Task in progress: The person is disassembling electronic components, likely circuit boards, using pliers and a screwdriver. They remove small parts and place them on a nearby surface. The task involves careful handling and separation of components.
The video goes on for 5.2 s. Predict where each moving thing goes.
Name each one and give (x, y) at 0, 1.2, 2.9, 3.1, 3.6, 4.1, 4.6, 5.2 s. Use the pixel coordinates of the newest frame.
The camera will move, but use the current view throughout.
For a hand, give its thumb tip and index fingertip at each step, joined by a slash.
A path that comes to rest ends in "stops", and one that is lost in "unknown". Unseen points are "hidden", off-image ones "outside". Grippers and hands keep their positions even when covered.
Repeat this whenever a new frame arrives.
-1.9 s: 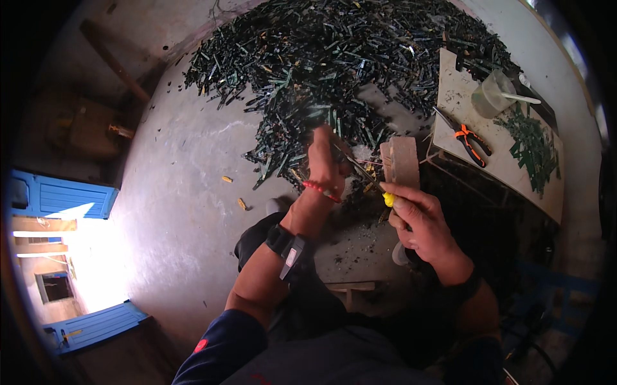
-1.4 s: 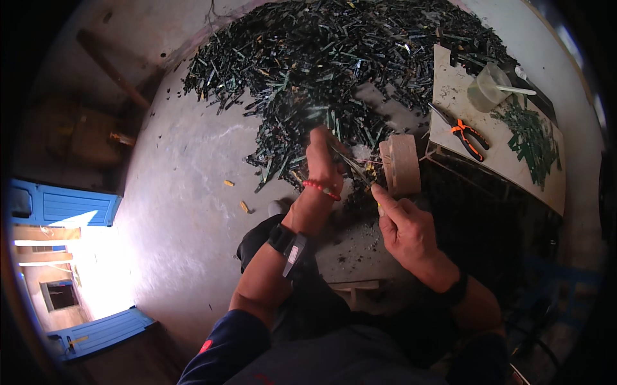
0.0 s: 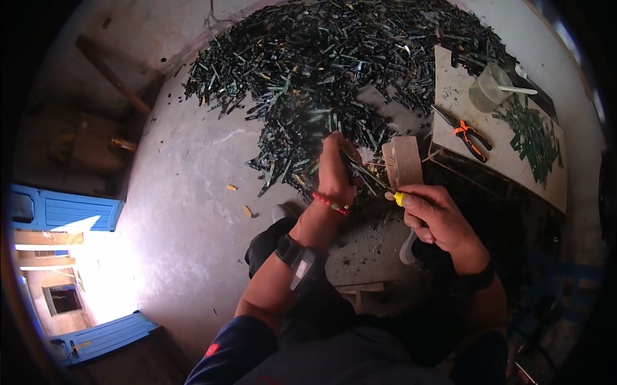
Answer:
yellow-handled screwdriver: (394, 194) (394, 185) (370, 189) (365, 190) (376, 182) (365, 195) (369, 184) (376, 183)
left hand: (334, 130)/(349, 150) (336, 133)/(352, 154) (330, 132)/(352, 160) (331, 133)/(353, 159) (330, 134)/(354, 150) (319, 130)/(344, 151) (323, 131)/(350, 147) (324, 133)/(352, 150)
right hand: (406, 198)/(392, 196) (404, 187)/(398, 193) (375, 201)/(378, 186) (367, 205)/(372, 186) (381, 195)/(374, 172) (369, 211)/(367, 189) (373, 197)/(367, 177) (377, 194)/(374, 171)

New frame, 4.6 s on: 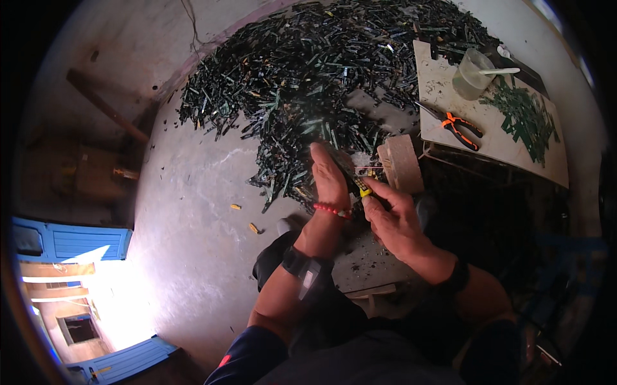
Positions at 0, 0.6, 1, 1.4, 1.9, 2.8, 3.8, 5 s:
yellow-handled screwdriver: (362, 189) (368, 188) (379, 177) (380, 176) (378, 171) (383, 180) (384, 179) (373, 178)
left hand: (313, 143)/(341, 155) (313, 145)/(343, 157) (320, 143)/(344, 170) (326, 143)/(346, 172) (331, 143)/(344, 177) (331, 144)/(349, 174) (330, 147)/(346, 175) (348, 172)/(339, 156)
right hand: (367, 201)/(360, 183) (371, 198)/(365, 176) (388, 188)/(377, 170) (393, 183)/(382, 166) (397, 186)/(384, 170) (391, 188)/(382, 175) (391, 183)/(381, 171) (382, 184)/(375, 168)

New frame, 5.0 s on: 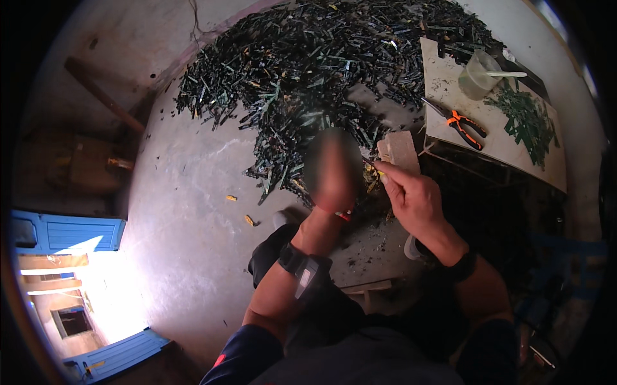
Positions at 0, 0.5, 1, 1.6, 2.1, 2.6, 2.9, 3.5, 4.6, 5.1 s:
yellow-handled screwdriver: (379, 171) (383, 168) (382, 173) (377, 184) (381, 175) (380, 175) (368, 179) (385, 178) (476, 116) (476, 116)
green circuit board strip: hidden hidden hidden (366, 171) (363, 166) (358, 166) hidden hidden (381, 190) (379, 187)
left hand: (351, 166)/(343, 149) (338, 145)/(348, 157) (342, 147)/(350, 156) (344, 152)/(350, 147) (364, 157)/(360, 145) (356, 151)/(361, 143) (360, 153)/(354, 142) (336, 149)/(347, 167) (373, 157)/(390, 191) (368, 159)/(395, 184)
right hand: (388, 178)/(381, 162) (392, 173)/(384, 160) (392, 170)/(380, 167) (382, 184)/(371, 169) (382, 187)/(376, 163) (382, 186)/(372, 167) (377, 184)/(369, 163) (394, 177)/(376, 171) (415, 180)/(418, 134) (384, 193)/(385, 161)

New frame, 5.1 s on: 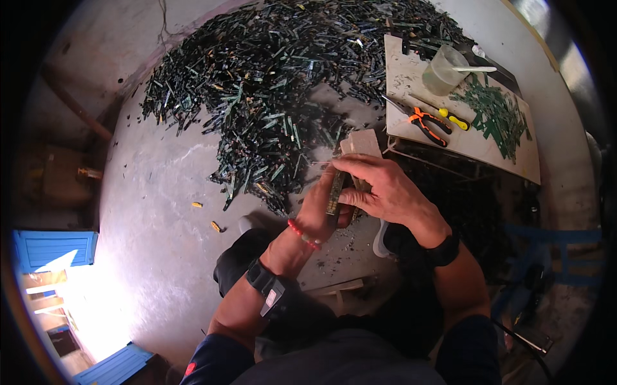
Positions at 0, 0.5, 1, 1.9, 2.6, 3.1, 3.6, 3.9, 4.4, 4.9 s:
green circuit board strip: (335, 191) (337, 184) (357, 145) (367, 134) (362, 145) (346, 176) (358, 181) (387, 129) (363, 143) (474, 140)
black plastic casing: (334, 206) (339, 206) hidden hidden (343, 191) (347, 206) (350, 211) (357, 178) (355, 180) (440, 194)
left hand: (323, 162)/(353, 187) (334, 169)/(345, 190) (356, 186)/(354, 176) (357, 175)/(359, 192) (350, 174)/(357, 184) (353, 216)/(357, 197) (355, 224)/(359, 204) (358, 225)/(361, 200) (361, 183)/(369, 198) (351, 167)/(362, 198)
right hand: (340, 197)/(340, 164) (353, 181)/(346, 167) (348, 166)/(357, 168) (354, 149)/(354, 149) (356, 150)/(353, 141) (356, 169)/(347, 161) (356, 175)/(352, 168) (377, 138)/(367, 142) (358, 162)/(351, 164) (464, 151)/(457, 151)

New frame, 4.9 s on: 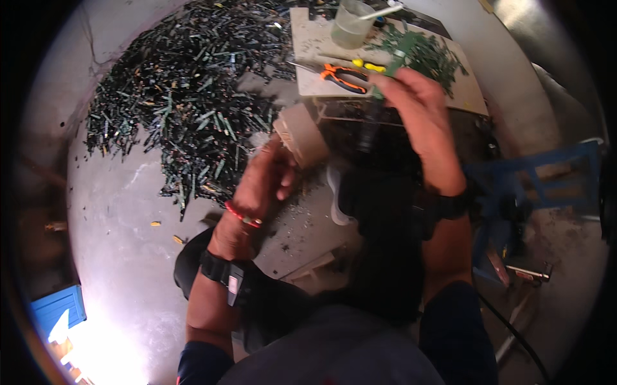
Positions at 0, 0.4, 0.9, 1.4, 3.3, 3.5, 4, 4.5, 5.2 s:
orange and black pliers: (329, 73) (329, 73) (329, 73) (329, 73) (333, 73) (331, 73) (330, 65) (324, 135) (315, 154)
green circuit board strip: (389, 74) (452, 142) (272, 136) (282, 132) (293, 125) (288, 126) (284, 124) (270, 117) (272, 115)
left hand: (269, 134)/(290, 163) (268, 137)/(280, 163) (238, 132)/(265, 153) (251, 146)/(269, 174) (279, 145)/(292, 172) (275, 144)/(288, 170) (273, 141)/(285, 168) (263, 135)/(277, 163) (266, 132)/(280, 159)
right hand: (380, 87)/(374, 91) (453, 145)/(444, 150) (291, 133)/(295, 139) (291, 105)/(284, 125) (351, 81)/(364, 59) (336, 86)/(351, 59) (334, 77)/(341, 81) (335, 158)/(320, 146) (329, 178)/(315, 167)

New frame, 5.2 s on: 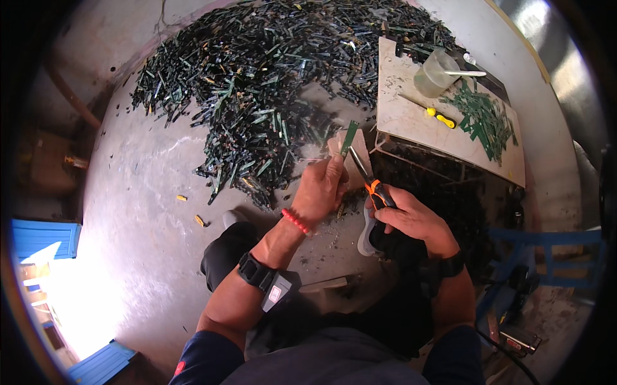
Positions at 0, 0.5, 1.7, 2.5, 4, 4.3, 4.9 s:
orange and black pliers: (373, 188) (370, 187) (372, 188) (373, 170) (366, 170) (369, 168) (365, 178)
left hand: (340, 155)/(342, 183) (339, 157)/(341, 188) (341, 162)/(340, 187) (340, 167)/(339, 191) stops
right hand: (380, 214)/(369, 199) (375, 212)/(366, 200) (379, 211)/(371, 205) (379, 194)/(363, 186) (375, 196)/(357, 186) (375, 192)/(359, 186) (374, 206)/(358, 195)

